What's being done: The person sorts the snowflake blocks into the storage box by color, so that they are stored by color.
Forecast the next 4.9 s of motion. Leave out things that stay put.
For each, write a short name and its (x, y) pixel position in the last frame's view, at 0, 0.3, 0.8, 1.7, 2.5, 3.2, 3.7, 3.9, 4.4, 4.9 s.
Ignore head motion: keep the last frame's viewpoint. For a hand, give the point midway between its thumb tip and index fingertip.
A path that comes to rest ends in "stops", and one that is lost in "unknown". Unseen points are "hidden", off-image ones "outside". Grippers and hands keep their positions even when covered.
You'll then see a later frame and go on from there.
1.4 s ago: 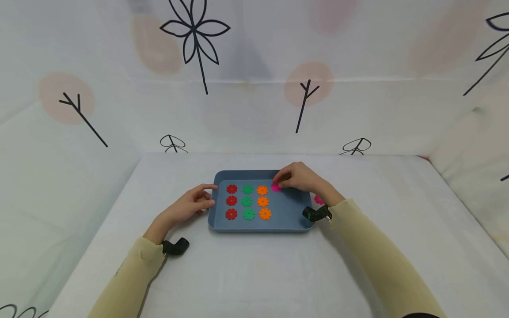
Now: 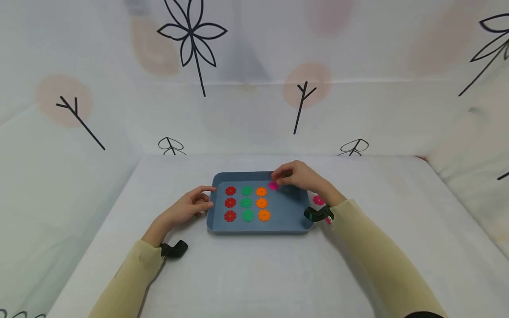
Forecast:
pink snowflake block: hidden hidden (349, 208) (349, 208) (351, 205) (350, 204) (349, 201) (349, 200) (346, 191) (337, 185)
right hand: (282, 181) (298, 170) (335, 184) (357, 206) (356, 205) (357, 205) (356, 203) (354, 200) (354, 190) (347, 183)

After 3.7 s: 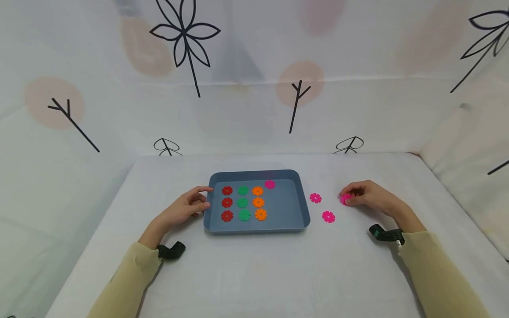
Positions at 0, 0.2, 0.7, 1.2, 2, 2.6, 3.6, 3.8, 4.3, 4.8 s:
pink snowflake block: (345, 199) (345, 197) (341, 189) (333, 183) (298, 180) (279, 189) (275, 192) (274, 193) stops
right hand: (352, 200) (350, 198) (349, 187) (343, 181) (308, 178) (286, 186) (283, 189) stops

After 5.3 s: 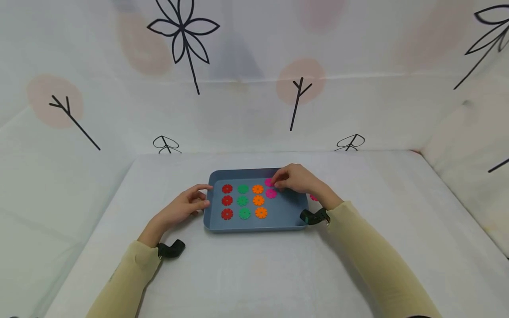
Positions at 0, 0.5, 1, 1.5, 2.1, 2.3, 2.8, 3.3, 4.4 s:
pink snowflake block: (314, 197) (314, 197) (314, 197) (314, 197) (316, 195) (316, 195) (315, 195) (316, 195) (314, 187)
right hand: (281, 186) (294, 173) (323, 183) (326, 191) (325, 195) (325, 194) (323, 194) (323, 196) (324, 183)

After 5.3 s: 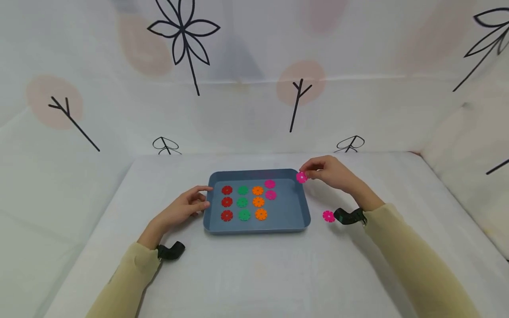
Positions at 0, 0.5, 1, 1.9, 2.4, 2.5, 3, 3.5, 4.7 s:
pink snowflake block: (301, 178) (282, 186) (272, 196) (274, 201) (274, 203) stops
right hand: (310, 173) (288, 182) (279, 192) (283, 197) (283, 199) (282, 199) (280, 196) (287, 181) (338, 211)

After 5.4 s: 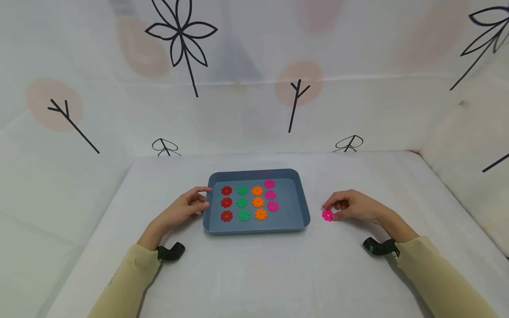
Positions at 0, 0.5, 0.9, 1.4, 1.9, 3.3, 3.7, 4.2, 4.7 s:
pink snowflake block: (328, 215) (329, 214) (329, 215) (329, 213) (329, 213) (299, 191) (282, 196) (272, 201) (274, 205)
right hand: (336, 215) (335, 215) (336, 215) (337, 211) (336, 209) (306, 189) (290, 193) (278, 196) (283, 200)

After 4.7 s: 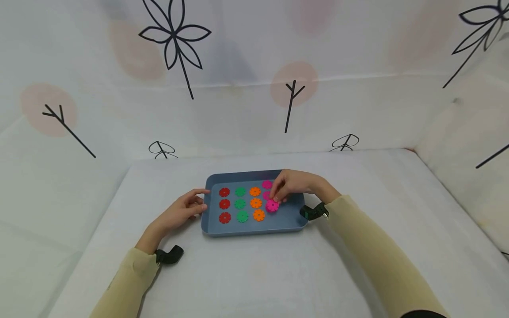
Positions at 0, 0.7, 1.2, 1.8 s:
pink snowflake block: (272, 206) (273, 212) (275, 215) (274, 220)
right hand: (280, 201) (282, 208) stops

